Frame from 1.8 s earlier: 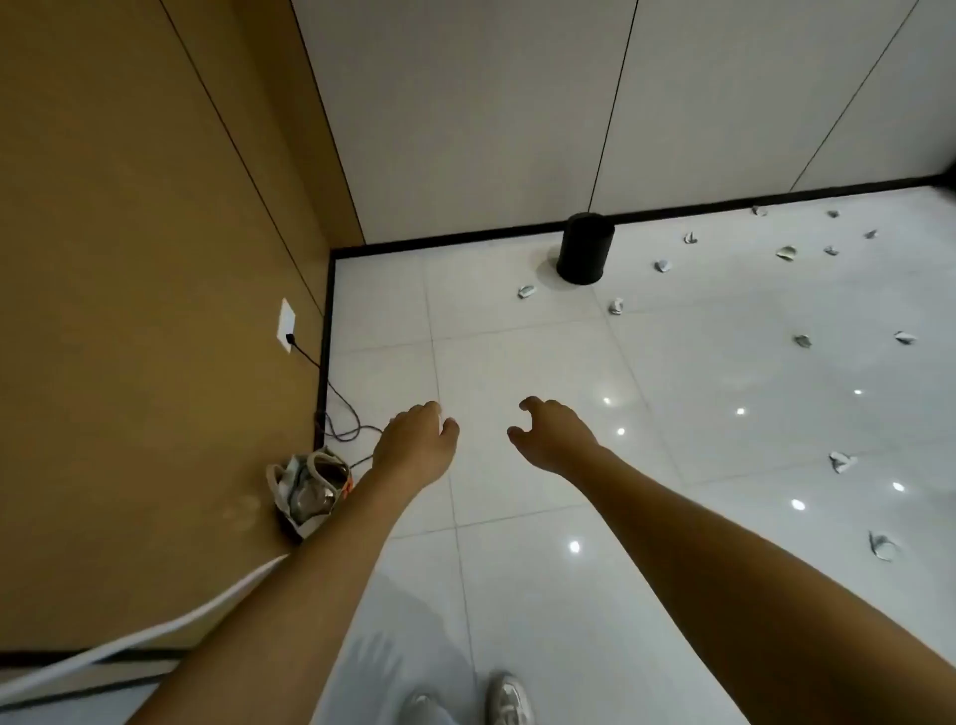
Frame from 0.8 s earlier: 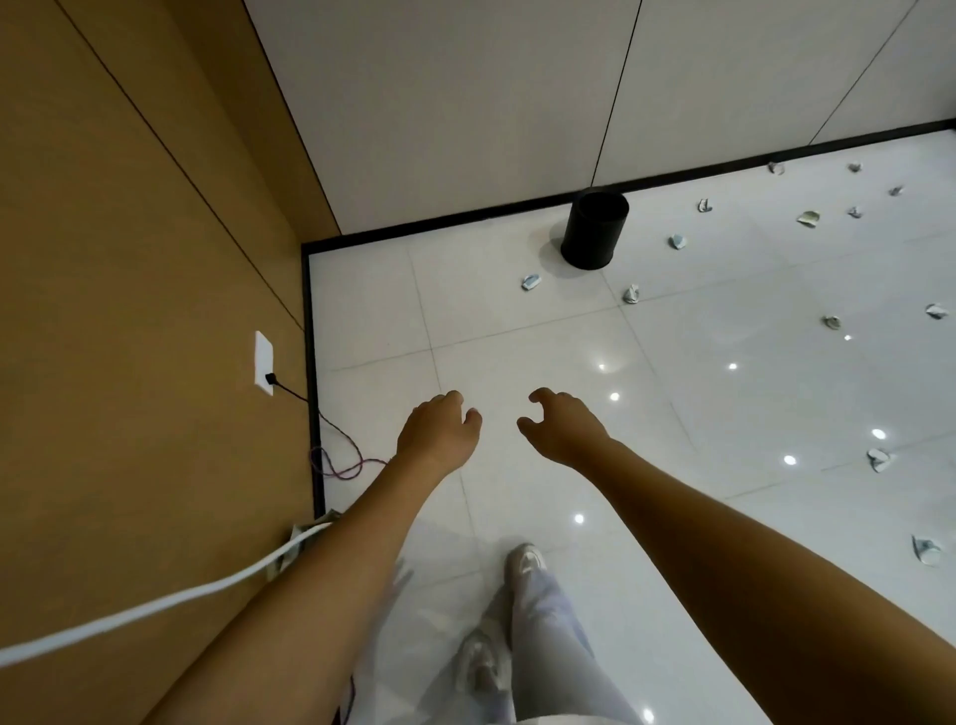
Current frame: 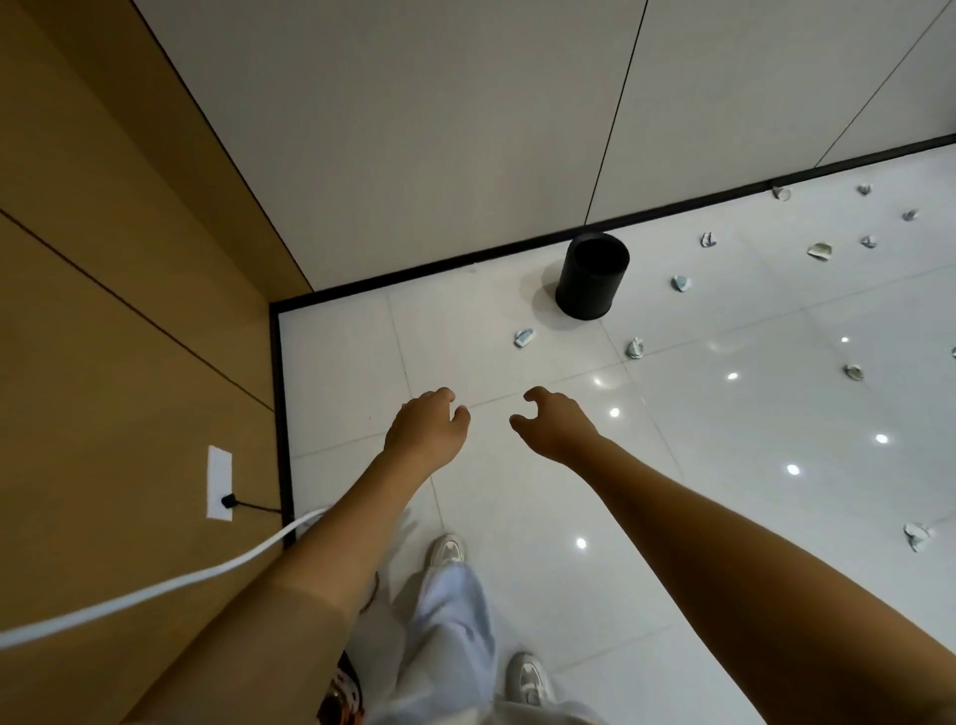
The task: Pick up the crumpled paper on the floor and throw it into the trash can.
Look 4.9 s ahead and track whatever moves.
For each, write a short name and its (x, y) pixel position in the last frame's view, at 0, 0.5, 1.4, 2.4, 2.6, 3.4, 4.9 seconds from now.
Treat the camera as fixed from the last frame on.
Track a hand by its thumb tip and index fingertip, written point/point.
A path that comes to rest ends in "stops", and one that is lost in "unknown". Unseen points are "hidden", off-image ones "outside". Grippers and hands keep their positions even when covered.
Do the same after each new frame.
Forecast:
crumpled blue and white paper cup: (524, 338) (524, 338) (524, 338) (524, 338) (524, 338) (526, 337) (584, 224)
left hand: (459, 403)/(449, 392) (444, 269)/(437, 269) (479, 134)/(477, 142) (546, 184)/(546, 192) (543, 220)/(544, 225) (523, 303)/(526, 305) (585, 219)/(590, 218)
right hand: (514, 415)/(529, 392) (486, 285)/(505, 277) (509, 162)/(525, 167) (556, 215)/(569, 227) (547, 246)/(559, 255) (519, 333)/(533, 342) (595, 247)/(616, 255)

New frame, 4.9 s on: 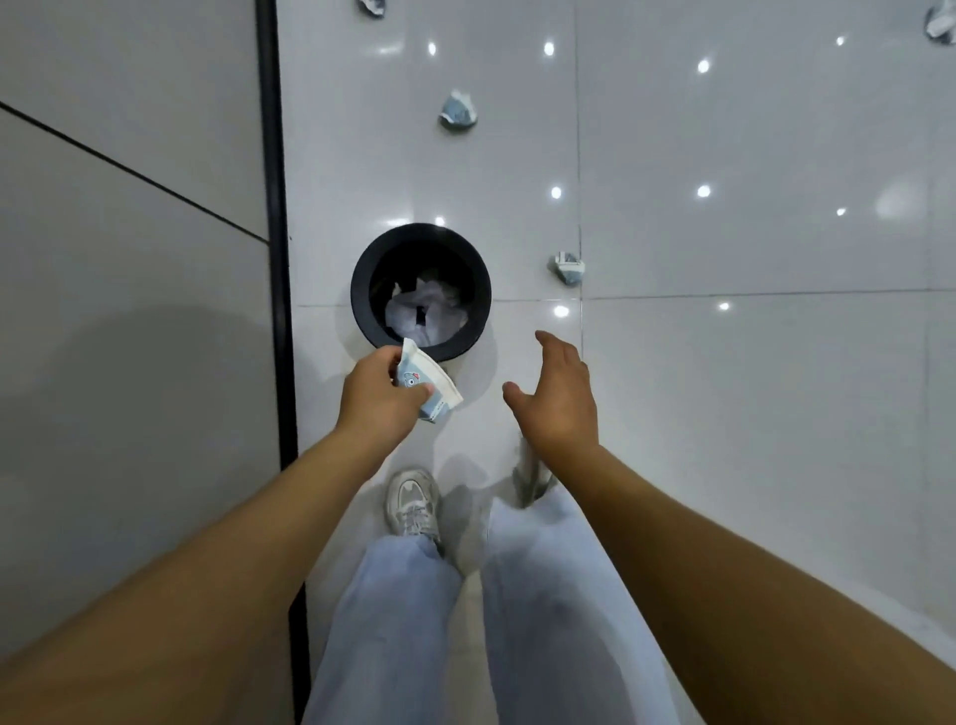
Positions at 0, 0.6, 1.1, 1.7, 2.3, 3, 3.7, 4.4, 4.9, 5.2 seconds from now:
crumpled blue and white paper cup: (427, 381) (544, 278) (534, 250) (539, 239) (412, 253) hidden hidden hidden hidden hidden
crumpled blue and white paper cup: (568, 268) (568, 268) (566, 269) (564, 279) (525, 242) (435, 266) hidden hidden hidden hidden
left hand: (427, 385)/(422, 362) (557, 262)/(552, 247) (545, 237)/(535, 226) (551, 227)/(540, 215) (422, 231)/(401, 214) (350, 281)/(337, 283) (344, 146)/(336, 152) (436, 6)/(427, 17) (433, 79)/(423, 83) (428, 120)/(417, 123)
right hand: (508, 377)/(542, 326) (618, 265)/(631, 229) (572, 263)/(580, 236) (558, 274)/(569, 253) (508, 226)/(524, 187) (403, 263)/(413, 205) (455, 116)/(454, 79) outside (474, 68)/(461, 46) (471, 129)/(443, 98)

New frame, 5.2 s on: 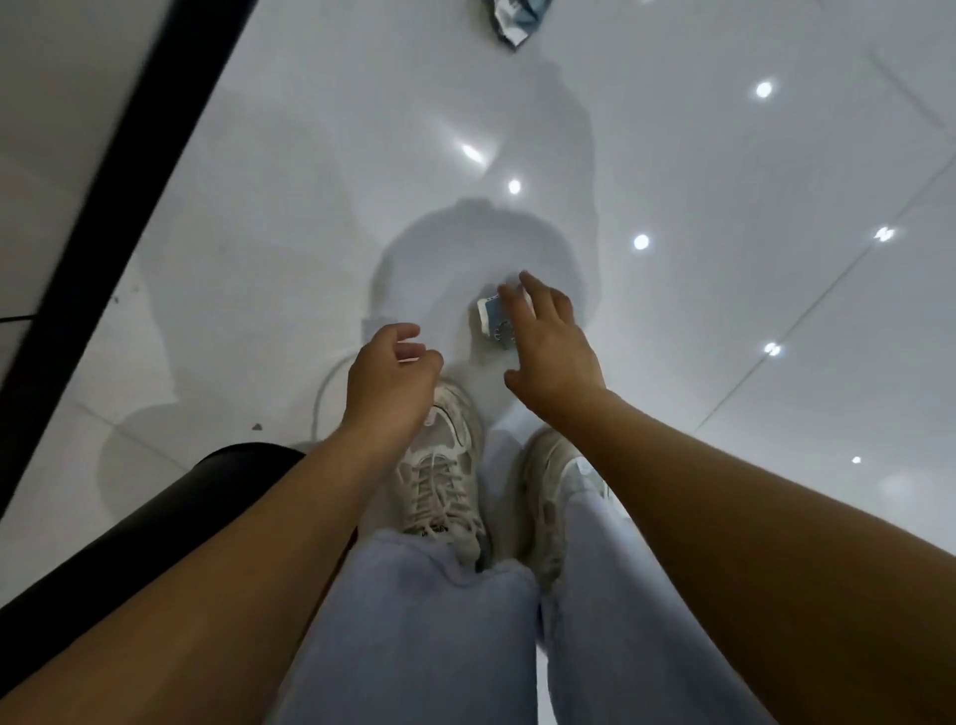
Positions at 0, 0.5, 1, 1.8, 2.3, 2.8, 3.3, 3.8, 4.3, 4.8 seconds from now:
crumpled blue and white paper cup: (496, 318) (483, 331) hidden hidden hidden outside outside hidden hidden hidden
crumpled white and blue paper cup: (517, 19) (517, 19) (517, 19) (517, 19) (517, 19) (517, 19) outside hidden hidden hidden
left hand: (429, 347)/(417, 317) (479, 322)/(454, 303) unknown
right hand: (510, 368)/(506, 284) (476, 352)/(492, 295) unknown

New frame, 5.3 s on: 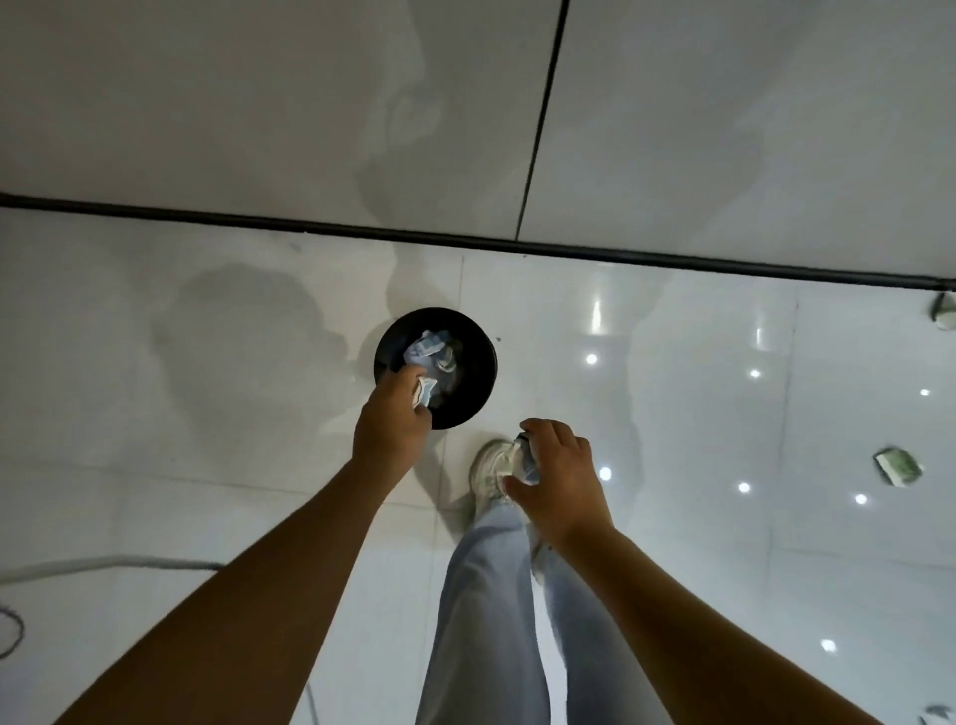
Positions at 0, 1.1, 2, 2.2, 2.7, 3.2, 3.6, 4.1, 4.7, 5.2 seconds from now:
flattened green and white paper cup: (898, 466) (898, 466) (898, 466) (898, 466) (898, 466) (898, 466) (898, 466) (896, 452) outside outside
left hand: (423, 405)/(421, 369) (568, 391)/(566, 378) outside outside outside outside outside (951, 430)/(944, 429) outside outside
right hand: (506, 473)/(521, 420) (643, 434)/(663, 402) outside outside outside outside outside (912, 467)/(912, 461) outside outside

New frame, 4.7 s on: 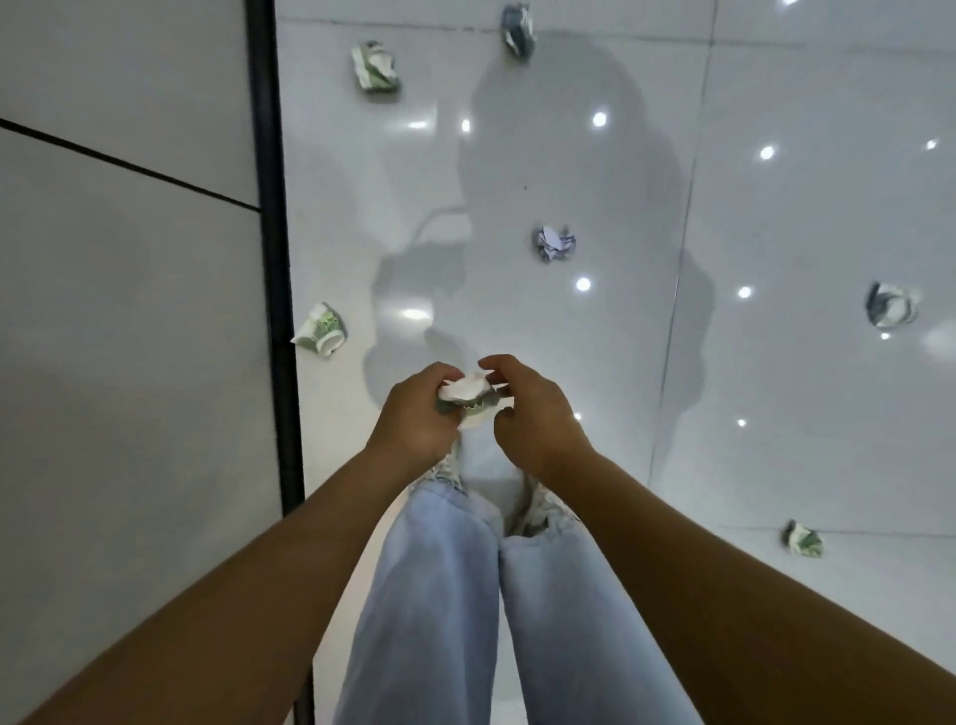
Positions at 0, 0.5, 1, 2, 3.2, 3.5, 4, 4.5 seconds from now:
flattened green and white paper cup: (468, 393) (258, 428) (323, 416) (203, 406) hidden outside outside outside
crumpled green and white paper cup: (320, 330) (320, 330) (320, 330) (304, 377) hidden outside outside outside
left hand: (460, 402)/(466, 379) (234, 454)/(243, 423) (308, 426)/(312, 403) (165, 449)/(184, 391) unknown
right hand: (502, 409)/(480, 361) (336, 398)/(327, 334) (312, 356)/(304, 310) (269, 421)/(280, 334) unknown

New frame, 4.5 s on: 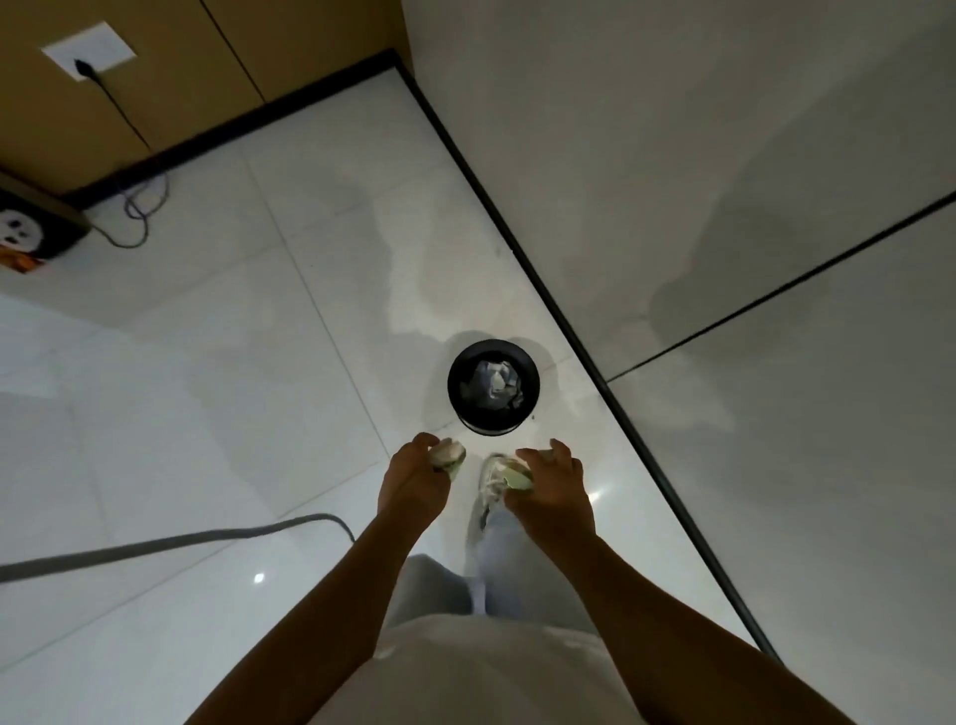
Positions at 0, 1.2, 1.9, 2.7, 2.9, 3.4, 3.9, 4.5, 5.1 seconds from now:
left hand: (441, 461)/(441, 442) (486, 380)/(480, 366) (600, 537)/(597, 522) outside outside outside outside outside outside
right hand: (505, 482)/(513, 451) (527, 426)/(543, 413) (627, 604)/(648, 595) outside outside outside outside outside outside

